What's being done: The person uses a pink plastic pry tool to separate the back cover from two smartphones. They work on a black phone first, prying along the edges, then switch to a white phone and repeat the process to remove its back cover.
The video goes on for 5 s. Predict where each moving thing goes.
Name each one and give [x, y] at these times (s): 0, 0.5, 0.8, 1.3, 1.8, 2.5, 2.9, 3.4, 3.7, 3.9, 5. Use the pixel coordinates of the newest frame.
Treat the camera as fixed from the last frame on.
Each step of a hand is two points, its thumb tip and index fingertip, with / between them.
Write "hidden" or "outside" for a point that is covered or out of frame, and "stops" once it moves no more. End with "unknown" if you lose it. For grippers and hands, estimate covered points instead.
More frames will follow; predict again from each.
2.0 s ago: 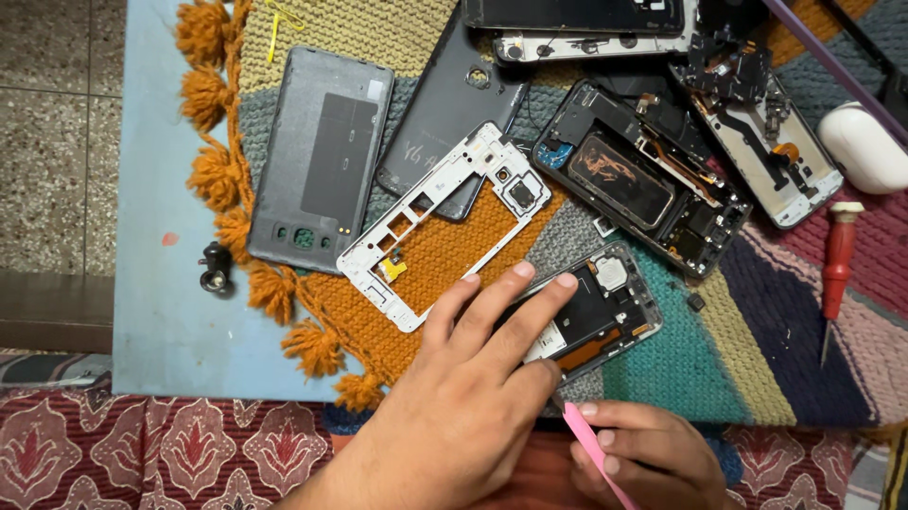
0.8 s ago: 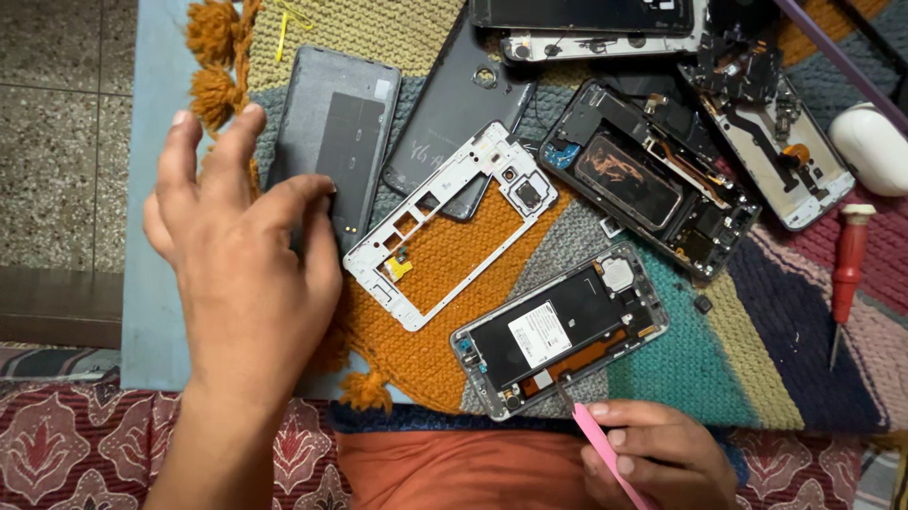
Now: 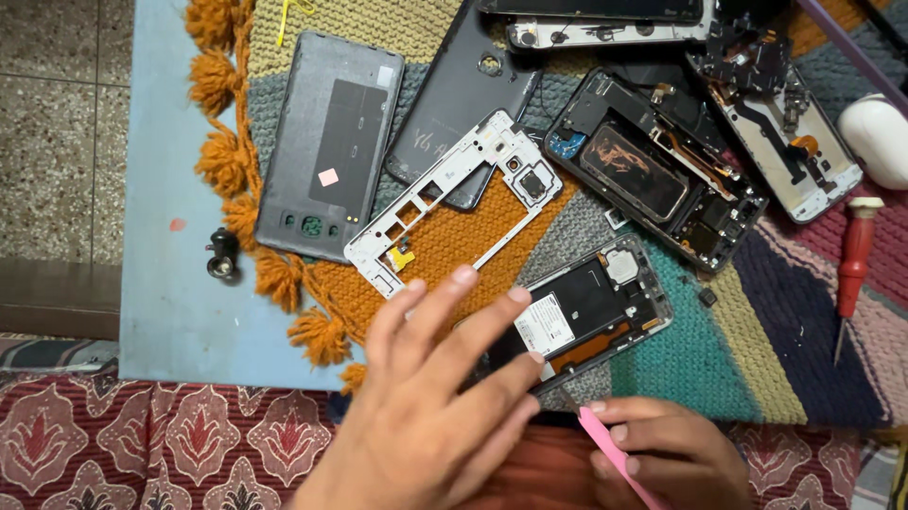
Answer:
pink pry tool: [613, 452] [745, 444] [753, 429] [650, 463] [593, 464] [593, 460] [588, 454] [653, 464] [636, 472] [606, 461] [650, 469]
left hand: [528, 408]/[533, 366] [539, 410]/[533, 330] [538, 413]/[536, 329] [539, 420]/[536, 335] [544, 432]/[545, 339] [565, 431]/[546, 332] [568, 428]/[546, 330] [563, 442]/[550, 336] [564, 439]/[550, 335] [566, 436]/[550, 336] [558, 439]/[552, 333]
right hand: [594, 461]/[629, 460] [720, 446]/[747, 416] [693, 409]/[734, 400] [616, 439]/[654, 440] [603, 494]/[610, 480] [595, 493]/[602, 475] [581, 477]/[595, 456] [601, 447]/[626, 447] [608, 459]/[625, 466] [604, 483]/[608, 473] [610, 464]/[623, 464]

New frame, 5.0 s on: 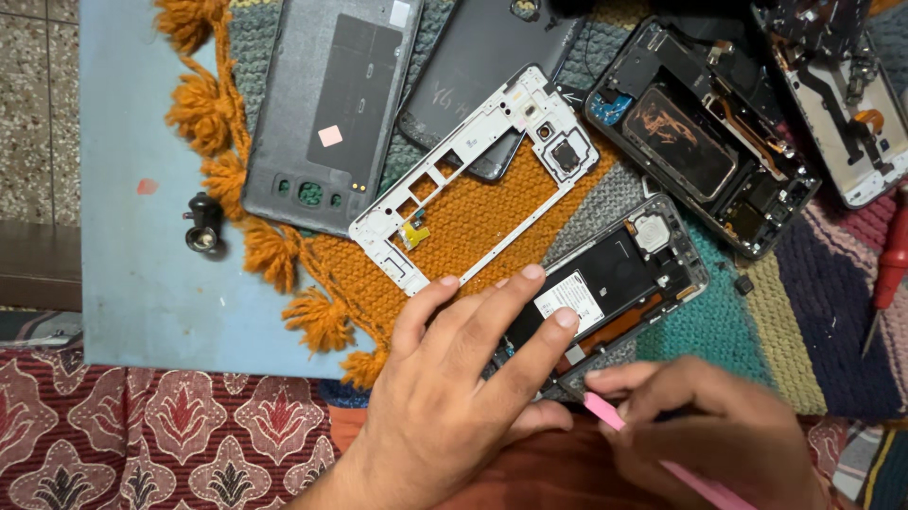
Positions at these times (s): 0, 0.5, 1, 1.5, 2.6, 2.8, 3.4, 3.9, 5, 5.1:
pink pry tool: [655, 455] [604, 437] [662, 457] [726, 445] [730, 431] [733, 436] [729, 434] [722, 441] [710, 453] [676, 464]
opened phone with black battery and white label: [596, 292] [597, 291] [597, 292] [602, 311] stops
left hand: [564, 425]/[566, 317] [569, 409]/[569, 319] [563, 416]/[570, 321] [547, 416]/[578, 324] [584, 455]/[579, 416] [582, 450]/[574, 407] [536, 420]/[538, 316] [533, 408]/[530, 307] [534, 411]/[515, 291] [534, 411]/[512, 289]
right hand: [613, 448]/[628, 449] [605, 469]/[620, 452] [637, 458]/[645, 446] [654, 442]/[669, 434] [651, 430]/[661, 410] [648, 432]/[655, 409] [648, 438]/[651, 412] [634, 432]/[641, 405] [660, 442]/[632, 426] [632, 455]/[616, 435]

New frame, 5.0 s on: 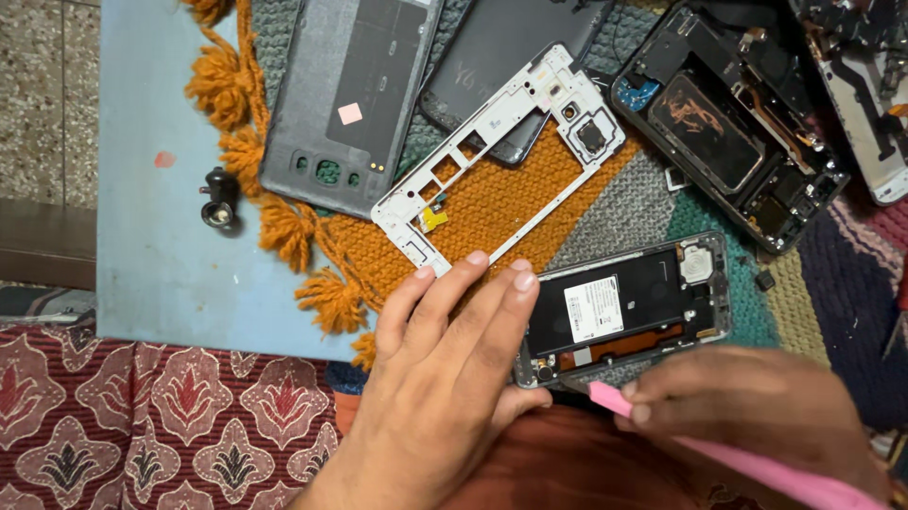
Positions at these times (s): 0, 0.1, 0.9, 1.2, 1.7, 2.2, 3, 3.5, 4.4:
pink pry tool: [717, 452] [681, 462] [601, 429] [594, 425] [585, 415] [587, 413] [648, 445] [641, 451] [634, 451]
left hand: [540, 404]/[527, 281] [540, 404]/[525, 278] [541, 401]/[531, 282] [534, 387]/[558, 369] [529, 393]/[551, 369] [529, 389]/[553, 372] [539, 393]/[558, 327] [536, 396]/[559, 327] [539, 397]/[561, 335]
right hand: [666, 439]/[638, 422] [636, 451]/[621, 431] [615, 464]/[605, 449] [599, 455]/[601, 453] [586, 443]/[592, 439] [588, 442]/[600, 422] [606, 436]/[629, 432] [621, 464]/[621, 442] [605, 451]/[627, 445]

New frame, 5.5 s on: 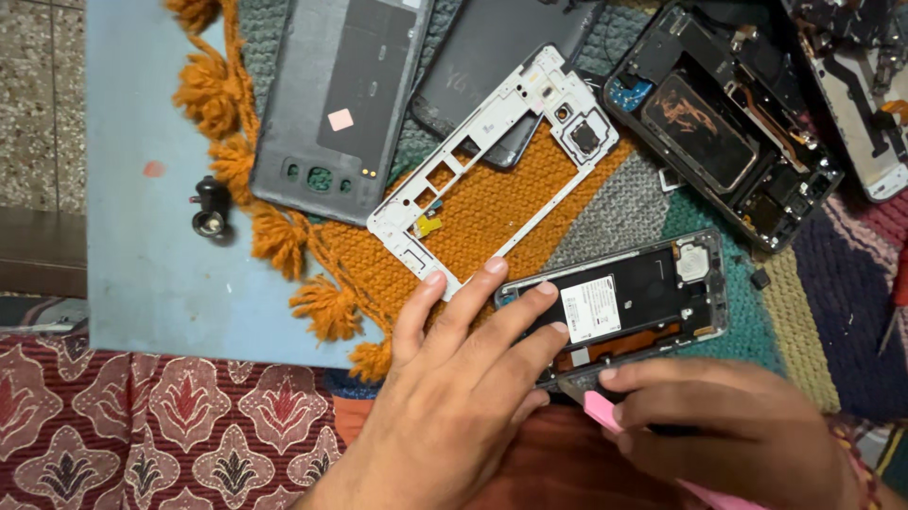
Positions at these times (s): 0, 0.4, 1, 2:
pink pry tool: [655, 462] [599, 424] [585, 423] [589, 418]
left hand: [538, 401]/[559, 339] [535, 399]/[554, 335] [525, 399]/[550, 375] [533, 389]/[558, 363]
right hand: [621, 459]/[633, 450] [610, 465]/[609, 450] [588, 449]/[593, 424] [578, 433]/[588, 433]

